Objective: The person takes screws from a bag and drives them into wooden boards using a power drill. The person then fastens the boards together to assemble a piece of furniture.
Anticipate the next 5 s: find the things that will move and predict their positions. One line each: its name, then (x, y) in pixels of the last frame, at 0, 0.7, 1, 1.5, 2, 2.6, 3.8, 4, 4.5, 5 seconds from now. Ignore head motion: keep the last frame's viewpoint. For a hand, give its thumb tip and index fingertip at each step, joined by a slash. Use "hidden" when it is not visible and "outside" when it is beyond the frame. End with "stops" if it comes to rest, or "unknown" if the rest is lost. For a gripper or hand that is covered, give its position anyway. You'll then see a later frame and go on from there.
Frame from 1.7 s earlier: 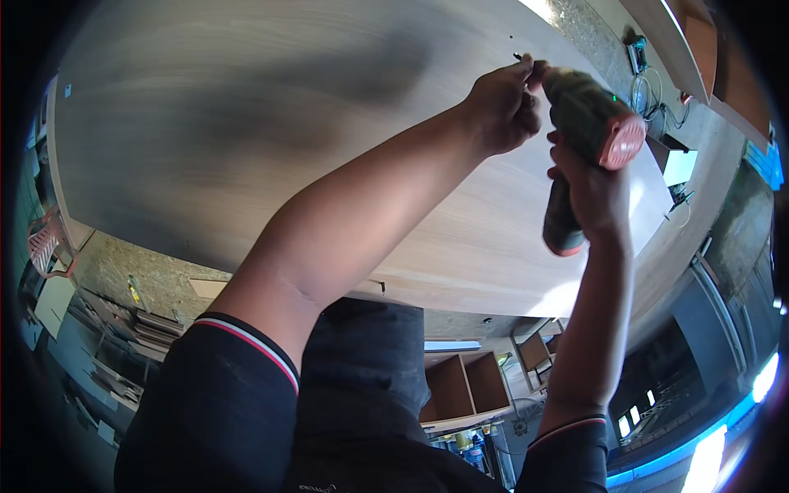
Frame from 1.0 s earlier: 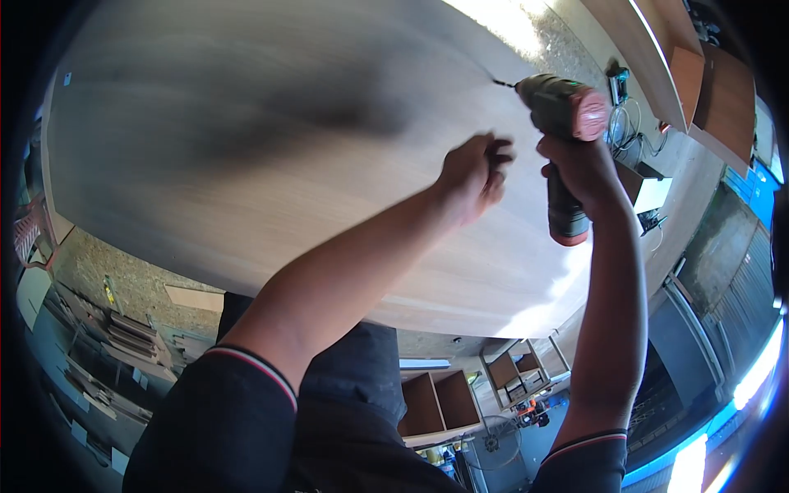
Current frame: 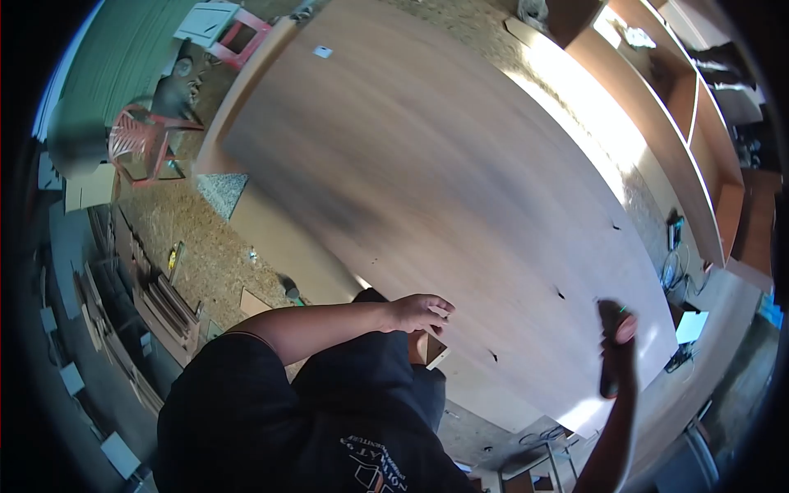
red and grey cordless drill: (615, 327) (350, 479) (293, 489) (143, 372) (100, 281) (94, 157) (147, 137) (162, 140) (198, 140) (207, 142)
small dark screw: (484, 369) (341, 430) (282, 430) (152, 311) hidden hidden (176, 116) (190, 123) (226, 122) (230, 122)
left hand: (446, 323)/(451, 318) (328, 453)/(335, 448) (262, 451)/(271, 449) (141, 321)/(148, 329) (106, 240)/(109, 248) (113, 121)/(112, 130) (170, 124)/(165, 127) (188, 130)/(183, 134) (223, 130)/(219, 136) (244, 118)/(241, 123)
right hand: (604, 343)/(605, 335) (338, 489)/(356, 474) (288, 492)/(292, 481) (152, 384)/(134, 357) (104, 287)/(98, 262) (95, 166)/(100, 140) (146, 124)/(151, 131) (159, 126)/(164, 134) (194, 127)/(197, 135) (199, 131)/(203, 140)

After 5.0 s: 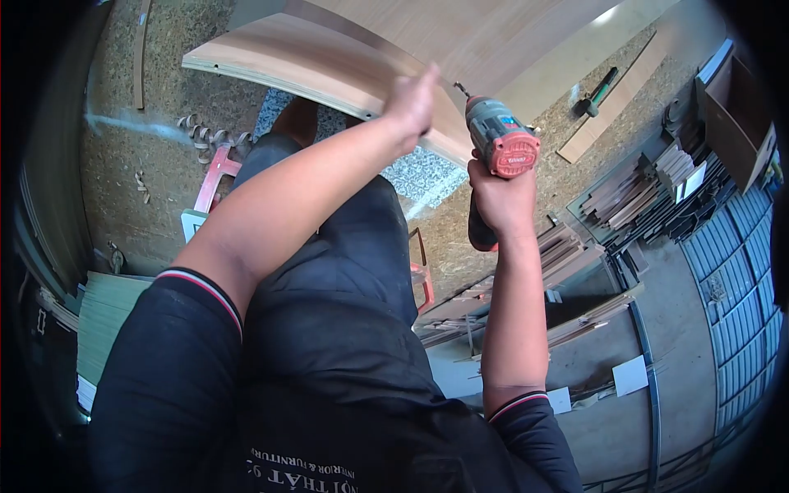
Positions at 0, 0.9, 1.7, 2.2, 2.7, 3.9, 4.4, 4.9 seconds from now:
red and grey cordless drill: (499, 141) (514, 148) (509, 145) (519, 195) (335, 476) (148, 269) (260, 73) (275, 41)
small dark screw: hidden hidden hidden hidden (124, 145) (232, 39) (301, 8) outside
left hand: (435, 67)/(437, 80) (408, 24)/(402, 66) (410, 25)/(403, 71) (305, 109)/(323, 105) unknown
right hand: (476, 163)/(487, 153) (488, 174)/(493, 163) (483, 168)/(489, 159) (484, 227)/(496, 191) (306, 463)/(305, 470) (161, 307)/(181, 221) (209, 101)/(302, 48) (224, 66)/(312, 21)

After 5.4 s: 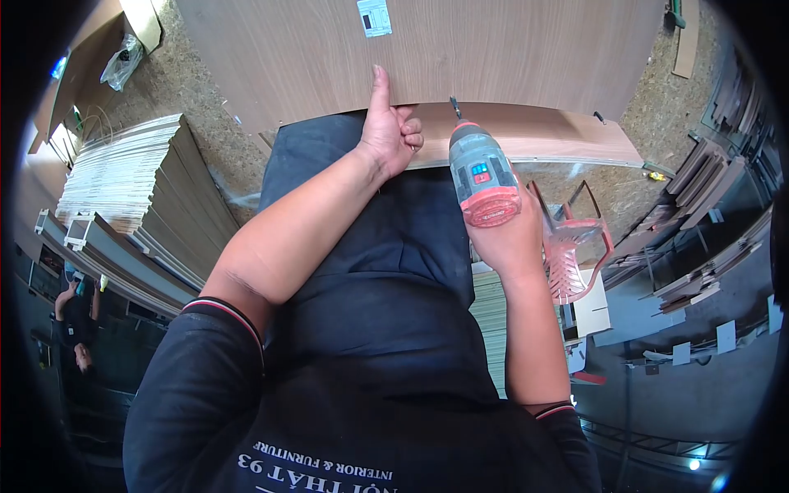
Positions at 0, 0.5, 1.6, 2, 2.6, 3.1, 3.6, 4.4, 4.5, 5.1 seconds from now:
red and grey cordless drill: (482, 175) (481, 175) (489, 369) (445, 453) (340, 472) (259, 460) (342, 463) (280, 246) (276, 223) (271, 192)
small dark screw: hidden hidden (394, 239) (394, 312) (250, 313) (162, 301) (263, 308) (306, 139) (302, 134) (285, 128)
left hand: (374, 67)/(421, 86) (374, 69)/(419, 89) (388, 329)/(378, 295) (398, 464)/(397, 436) (242, 459)/(249, 450) (157, 437)/(166, 430) (241, 451)/(267, 445) (290, 156)/(308, 165) (276, 156)/(294, 158) (254, 129)/(300, 127)
right hand: (456, 206)/(491, 153) (455, 205)/(491, 148) (461, 385)/(478, 365) (440, 444)/(456, 468) (328, 455)/(354, 491) (265, 445)/(262, 479) (344, 451)/(341, 482) (296, 278)/(287, 221) (290, 245)/(280, 194) (287, 212)/(278, 157)

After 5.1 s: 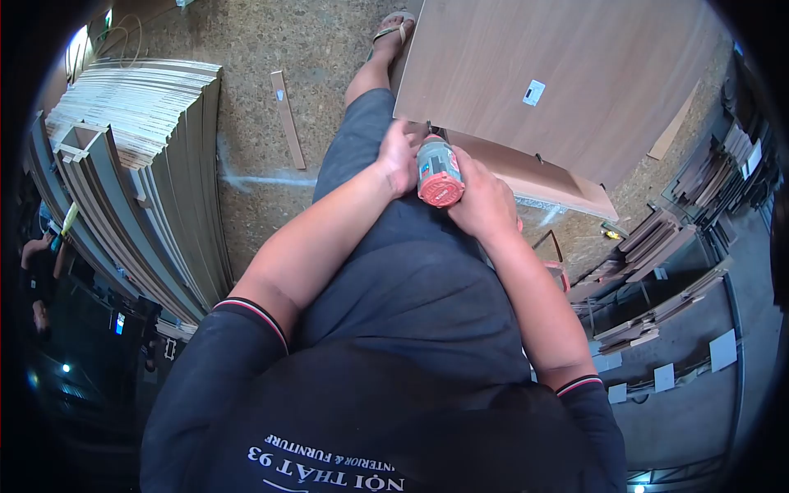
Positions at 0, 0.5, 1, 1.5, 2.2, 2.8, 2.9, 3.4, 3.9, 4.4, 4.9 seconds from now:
red and grey cordless drill: (438, 173) (429, 178) (425, 176) (422, 178) (488, 271) (475, 304) (466, 315) (358, 303) (341, 319) (409, 306) (435, 316)
left hand: (405, 115)/(431, 131) (384, 84)/(412, 96) (383, 85)/(414, 97) (380, 85)/(410, 98) (379, 85)/(397, 98) (457, 333)/(428, 306) (462, 330)/(425, 294) (406, 308)/(396, 281) (339, 308)/(331, 283) (361, 341)/(346, 316) (359, 355)/(342, 341)
right hand: (449, 193)/(458, 150) (448, 197)/(457, 153) (443, 191)/(456, 151) (443, 191)/(453, 149) (479, 257)/(494, 218) (460, 289)/(463, 285) (449, 300)/(451, 297) (351, 280)/(351, 273) (330, 307)/(333, 300) (402, 293)/(400, 292) (421, 304)/(430, 303)

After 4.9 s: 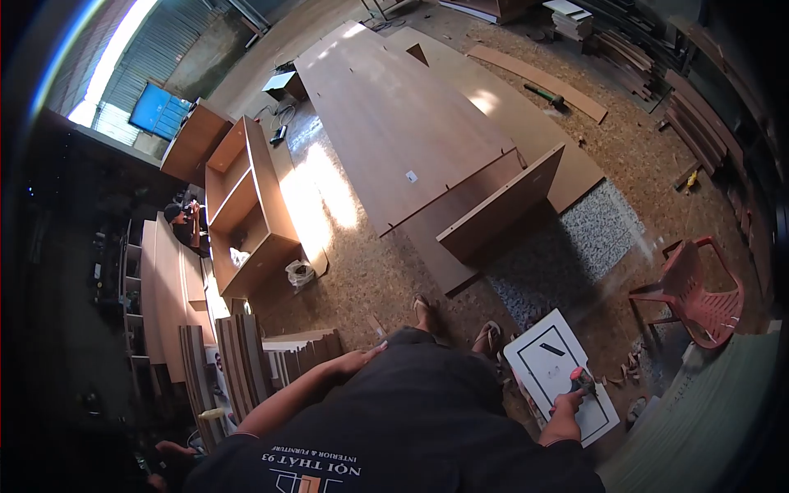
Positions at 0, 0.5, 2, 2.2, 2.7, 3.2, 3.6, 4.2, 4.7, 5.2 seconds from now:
left hand: (384, 343)/(388, 368) (395, 345)/(388, 365) (245, 242)/(251, 243) (256, 239)/(261, 244) (264, 262)/(264, 270) (254, 136)/(253, 141) (283, 111)/(285, 113) (297, 90)/(299, 90) (294, 88)/(300, 87) (268, 113)/(271, 112)
right hand: (565, 398)/(580, 393) (555, 395)/(572, 394) (407, 220)/(402, 223) (376, 184)/(376, 187) (360, 128)/(365, 129) (324, 157)/(324, 167) (327, 177)/(327, 188) (320, 123)/(325, 128) (247, 180)/(248, 177) (235, 209)/(239, 216)

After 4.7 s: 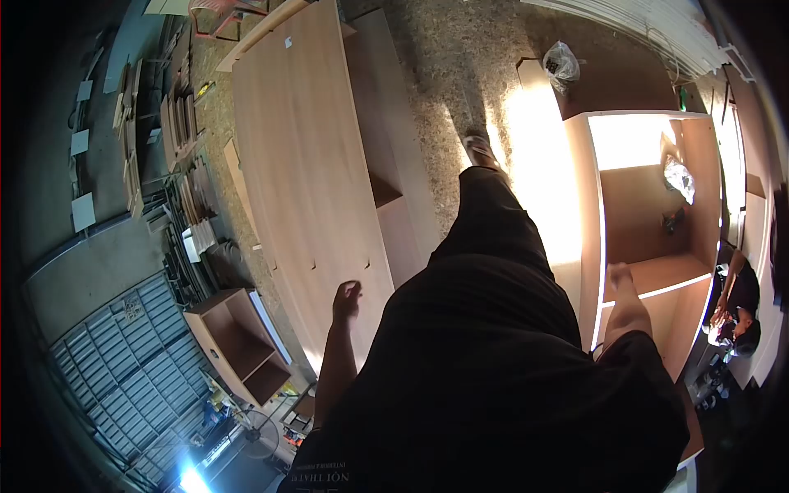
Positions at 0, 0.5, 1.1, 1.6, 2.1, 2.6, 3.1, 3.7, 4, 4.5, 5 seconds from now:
left hand: (359, 283)/(358, 283) (469, 322)/(469, 326) (614, 357)/(622, 358) outside outside unknown
right hand: (609, 262)/(607, 269) (618, 133)/(616, 127) (493, 249)/(491, 242) (510, 348)/(511, 337) (405, 395)/(407, 390) unknown

